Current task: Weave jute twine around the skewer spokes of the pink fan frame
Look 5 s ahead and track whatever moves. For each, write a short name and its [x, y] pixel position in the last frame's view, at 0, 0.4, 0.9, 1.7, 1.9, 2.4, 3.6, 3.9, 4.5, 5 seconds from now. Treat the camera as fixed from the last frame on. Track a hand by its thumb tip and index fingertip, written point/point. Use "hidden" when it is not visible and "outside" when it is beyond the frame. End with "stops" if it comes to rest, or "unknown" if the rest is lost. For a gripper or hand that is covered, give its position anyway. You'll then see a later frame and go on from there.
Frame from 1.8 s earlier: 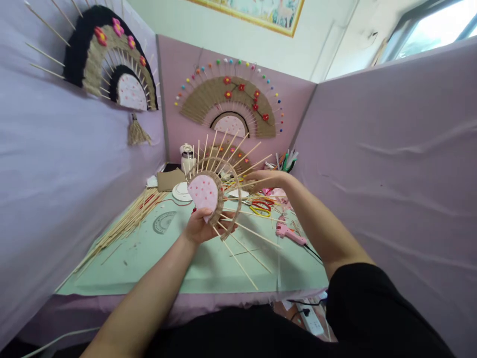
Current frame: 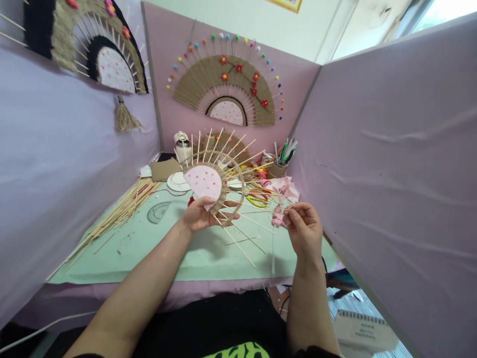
pink fan frame with skewer spokes: [210, 184] [218, 188] [227, 192] [225, 193] [224, 193] [223, 192] [231, 199] [232, 198] [230, 192] [226, 186]
jute twine strand: [279, 212] [268, 212] [262, 208] [266, 211] [274, 212] [290, 215] [260, 206] [260, 208] [251, 211] [244, 210]
left hand: [214, 201]/[231, 195] [216, 206]/[236, 201] [220, 212]/[242, 208] [216, 217]/[241, 202] [217, 214]/[239, 201] [214, 214]/[239, 203] [215, 221]/[241, 218] [219, 212]/[237, 210] [208, 186]/[230, 189] [222, 200]/[227, 185]
right hand: [290, 210]/[293, 209] [270, 214]/[270, 212] [262, 205]/[261, 209] [266, 207]/[268, 213] [276, 208]/[278, 214] [298, 213]/[300, 211] [264, 202]/[262, 204] [267, 202]/[267, 205] [256, 205]/[257, 206] [251, 206]/[251, 207]

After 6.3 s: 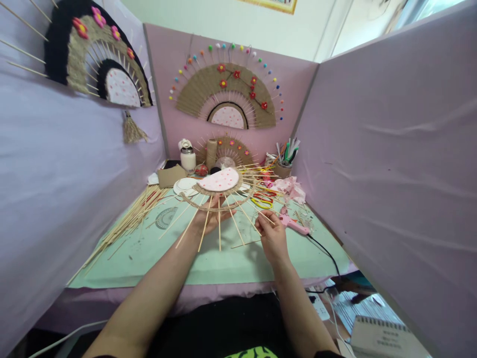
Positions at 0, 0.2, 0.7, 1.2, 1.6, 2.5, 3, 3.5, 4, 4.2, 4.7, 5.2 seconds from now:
pink fan frame with skewer spokes: [221, 185] [216, 183] [210, 181] [221, 185] [234, 194] [237, 196] [241, 192] [232, 188] [230, 187] [229, 187] [232, 197] [222, 191]
jute twine strand: [256, 218] [258, 218] [261, 218] [261, 220] [258, 221] [255, 220] [248, 220] [246, 229] [246, 230] [245, 228] [244, 225] [251, 226]
left hand: [219, 195]/[225, 189] [215, 192]/[220, 187] [211, 190]/[215, 181] [214, 193]/[226, 186] [221, 196]/[234, 193] [225, 200]/[236, 196] [233, 202]/[237, 194] [230, 201]/[233, 193] [226, 199]/[228, 191] [225, 199]/[228, 191] [225, 199]/[229, 202] [225, 198]/[226, 198]
right hand: [259, 215]/[260, 215] [261, 218]/[262, 218] [269, 219]/[275, 221] [265, 214]/[264, 215] [263, 210]/[262, 210] [268, 209]/[269, 208] [257, 213]/[257, 212] [254, 216]/[255, 220] [251, 219]/[251, 222] [247, 223]/[247, 227] [242, 228]/[243, 231] [248, 234]/[249, 237]

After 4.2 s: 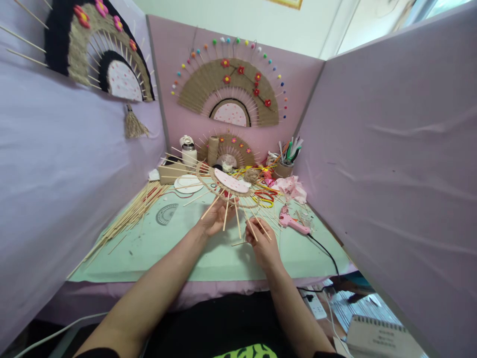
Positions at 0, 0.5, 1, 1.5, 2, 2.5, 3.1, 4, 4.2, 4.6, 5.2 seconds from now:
pink fan frame with skewer spokes: [231, 185] [233, 194] [223, 189] [225, 188] [218, 186] [220, 187] [241, 193] [233, 189] [229, 187] [221, 184] [221, 184]
jute twine strand: [247, 226] [245, 223] [252, 224] [254, 225] [262, 228] [260, 229] [265, 225] [265, 221] [262, 223] [267, 226] [268, 224]
left hand: [227, 196]/[229, 189] [227, 197]/[231, 200] [227, 195]/[227, 196] [228, 196]/[228, 195] [226, 195]/[224, 192] [225, 195]/[224, 194] [234, 205]/[236, 205] [228, 200]/[229, 199] [224, 197]/[226, 197] [223, 193]/[222, 194] [222, 193]/[223, 194]
right hand: [249, 222]/[248, 225] [243, 226]/[244, 229] [249, 232]/[250, 235] [252, 230]/[254, 234] [250, 243]/[247, 242] [263, 226]/[262, 228] [266, 218]/[270, 222] [267, 220]/[267, 223] [262, 226]/[262, 224] [269, 229]/[268, 232] [269, 227]/[269, 231]

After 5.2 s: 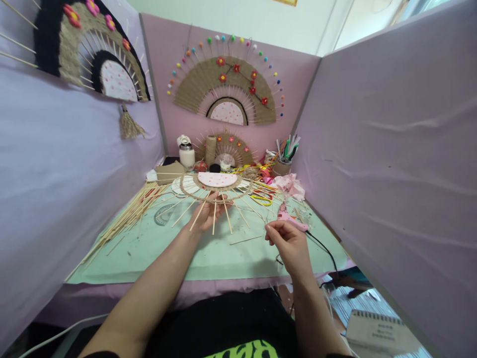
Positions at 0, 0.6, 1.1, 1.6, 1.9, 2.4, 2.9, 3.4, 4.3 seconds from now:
pink fan frame with skewer spokes: [218, 184] [218, 184] [224, 186] [236, 189] [234, 186] [223, 182] [217, 180] stops
jute twine strand: [265, 223] [265, 225] [266, 218] [271, 218] [266, 218] [266, 220] [274, 222] [266, 222] [251, 222]
left hand: [220, 193]/[220, 193] [220, 194]/[220, 195] [222, 195]/[224, 197] [226, 197]/[229, 202] [220, 193]/[224, 198] [212, 190]/[214, 195] [209, 188]/[211, 192] [209, 188]/[208, 195] [202, 189]/[199, 196]
right hand: [266, 226]/[266, 229] [265, 226]/[266, 232] [269, 219]/[269, 225] [274, 215]/[274, 219] [267, 218]/[267, 221] [265, 220]/[266, 223] [278, 220]/[282, 221] [266, 226]/[267, 226] [247, 236]/[240, 244]

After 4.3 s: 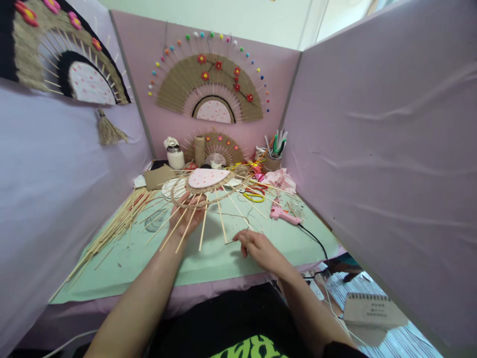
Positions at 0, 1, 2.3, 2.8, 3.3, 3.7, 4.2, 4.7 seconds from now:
pink fan frame with skewer spokes: [208, 183] [213, 187] [237, 193] [232, 194] [212, 180] [199, 174] stops
jute twine strand: [243, 221] [239, 224] [240, 236] [239, 231] [246, 210] [275, 203] [259, 212] [221, 230]
left hand: [192, 192]/[189, 198] [198, 195]/[193, 202] [221, 212]/[230, 195] [219, 203]/[226, 193] [197, 193]/[205, 182] [183, 190]/[193, 180] [187, 190]/[195, 179] [188, 190]/[195, 178]
right hand: [240, 234]/[234, 243] [245, 218]/[237, 198] [251, 199]/[248, 196] [247, 198]/[238, 195] [242, 231]/[237, 227] [304, 194]/[304, 200] [272, 201]/[273, 200] [244, 217]/[241, 214]

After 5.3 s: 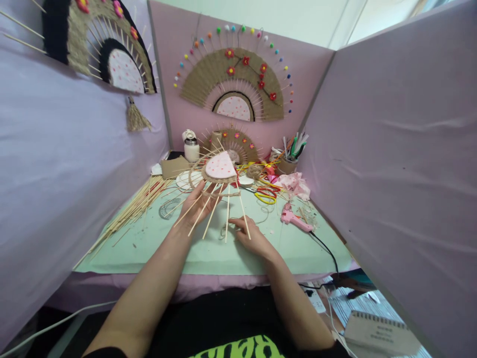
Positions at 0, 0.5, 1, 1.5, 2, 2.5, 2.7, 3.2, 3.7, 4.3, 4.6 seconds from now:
jute twine strand: [225, 229] [223, 229] [245, 240] [238, 226] [239, 220] [250, 221] [253, 224] [259, 218] [259, 216] [263, 216] [265, 216]
right hand: [238, 231]/[226, 222] [226, 231]/[226, 231] [271, 263]/[266, 266] [258, 237]/[254, 238] [236, 214]/[233, 217] [259, 211]/[253, 210] [264, 210]/[255, 212] [265, 224]/[264, 210] [264, 220]/[264, 213] [272, 217]/[271, 223] [274, 216]/[275, 222]

